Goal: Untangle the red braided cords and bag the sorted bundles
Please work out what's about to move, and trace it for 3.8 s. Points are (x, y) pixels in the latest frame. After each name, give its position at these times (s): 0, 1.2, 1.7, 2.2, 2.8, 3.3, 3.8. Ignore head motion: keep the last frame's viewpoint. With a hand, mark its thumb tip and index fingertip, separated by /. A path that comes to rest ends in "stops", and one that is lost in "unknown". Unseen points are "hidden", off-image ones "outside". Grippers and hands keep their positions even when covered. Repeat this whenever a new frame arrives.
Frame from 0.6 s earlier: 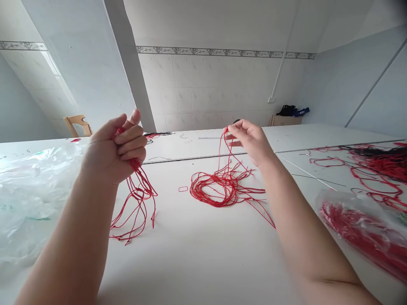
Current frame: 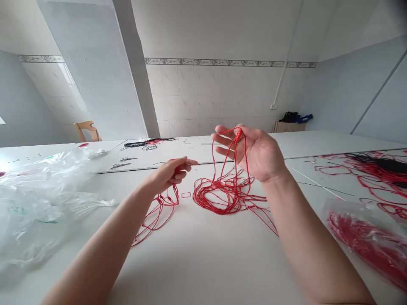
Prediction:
bundle of red braided cords: (167, 197) hidden (119, 189) (131, 189) (132, 189) (133, 191) (154, 196)
single red braided cord: (234, 152) (153, 144) hidden hidden hidden hidden hidden
single red braided cord: hidden hidden hidden hidden hidden (228, 173) (227, 160)
right hand: (240, 126)/(229, 136) (206, 164)/(209, 170) (221, 196)/(220, 195) (219, 205)/(221, 202) (216, 202)/(221, 200) (237, 176)/(233, 174) (235, 155)/(238, 159)

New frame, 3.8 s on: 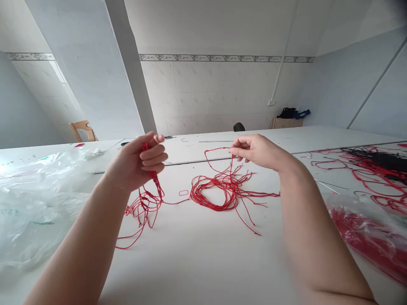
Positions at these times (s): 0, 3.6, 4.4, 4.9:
bundle of red braided cords: (149, 195) (148, 185) (169, 182) (176, 183)
left hand: (157, 136)/(157, 139) (121, 139)/(125, 125) (172, 150)/(184, 145) (181, 150)/(198, 148)
right hand: (230, 152)/(233, 156) (208, 191)/(211, 189) (186, 163)/(186, 168) (181, 168)/(178, 168)

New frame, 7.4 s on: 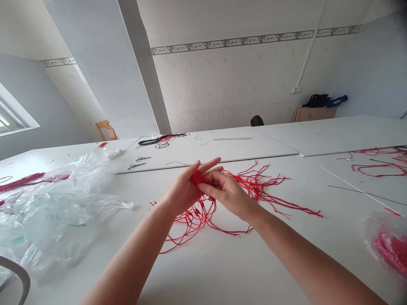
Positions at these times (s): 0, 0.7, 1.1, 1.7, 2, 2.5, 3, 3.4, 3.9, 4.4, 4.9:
bundle of red braided cords: (199, 205) (199, 205) (200, 205) (200, 204) (198, 205) (198, 203) (196, 202) (197, 201) (195, 202) (196, 203) (188, 204)
left hand: (201, 160)/(220, 161) (198, 158)/(216, 156) (198, 160)/(218, 158) (197, 158)/(213, 153) (198, 158)/(217, 156) (202, 164)/(216, 156) (202, 166)/(219, 159) (198, 161)/(216, 159) (202, 167)/(219, 163) (198, 161)/(216, 160) (175, 159)/(174, 153)
right hand: (199, 184)/(201, 189) (203, 181)/(201, 187) (204, 184)/(202, 190) (196, 188)/(192, 183) (201, 181)/(205, 193) (203, 178)/(206, 193) (204, 178)/(205, 194) (202, 180)/(210, 194) (204, 177)/(208, 194) (203, 177)/(209, 193) (191, 212)/(197, 170)

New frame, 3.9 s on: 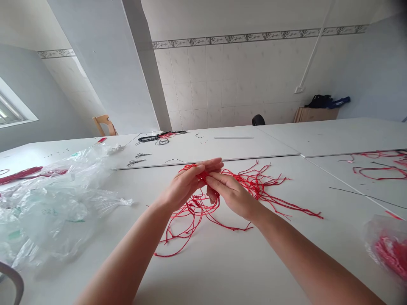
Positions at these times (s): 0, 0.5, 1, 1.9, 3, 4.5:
bundle of red braided cords: (196, 202) (197, 202) (188, 203) (173, 205) (173, 210) (180, 207)
left hand: (203, 165)/(221, 161) (199, 159)/(217, 159) (175, 156)/(175, 150) (142, 142)/(114, 139) (161, 146)/(145, 146) (162, 144)/(148, 145)
right hand: (206, 175)/(209, 194) (205, 176)/(210, 192) (192, 212)/(198, 169) (195, 219)/(196, 208) (203, 195)/(196, 180) (209, 192)/(234, 203)

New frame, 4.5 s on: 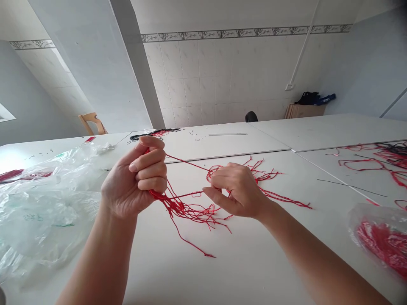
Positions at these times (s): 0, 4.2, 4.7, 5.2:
left hand: (154, 141)/(139, 142) (165, 148)/(159, 146) (162, 146)/(155, 145) (159, 144)/(150, 143)

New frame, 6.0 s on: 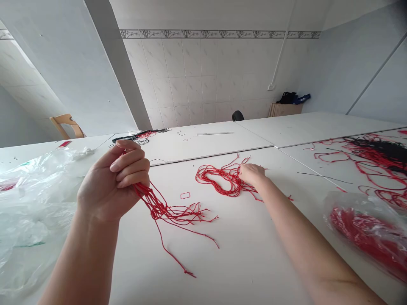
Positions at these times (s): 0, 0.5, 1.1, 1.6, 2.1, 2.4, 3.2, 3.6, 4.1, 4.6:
bundle of red braided cords: (157, 208) (156, 208) (156, 208) (155, 208) (156, 209) (155, 209) (188, 211) (167, 207) (149, 210) (146, 216)
single red braided cord: hidden hidden hidden (230, 160) (235, 143) (264, 143) (232, 152) (195, 153) (184, 160) (179, 166)
left hand: (130, 146)/(116, 146) (126, 146)/(110, 145) (130, 148)/(115, 146) (129, 147)/(113, 146) (129, 148)/(114, 146) (135, 148)/(123, 149) (193, 165)/(207, 183) (154, 156)/(157, 163) (136, 148)/(126, 146) (120, 149)/(119, 130)
right hand: (238, 175)/(242, 174) (221, 172)/(219, 174) (241, 178)/(243, 179) (230, 158)/(231, 162) (239, 144)/(242, 148) (270, 133)/(248, 130) (236, 148)/(239, 154) (212, 154)/(215, 158) (207, 162)/(197, 162) (203, 177)/(201, 177)

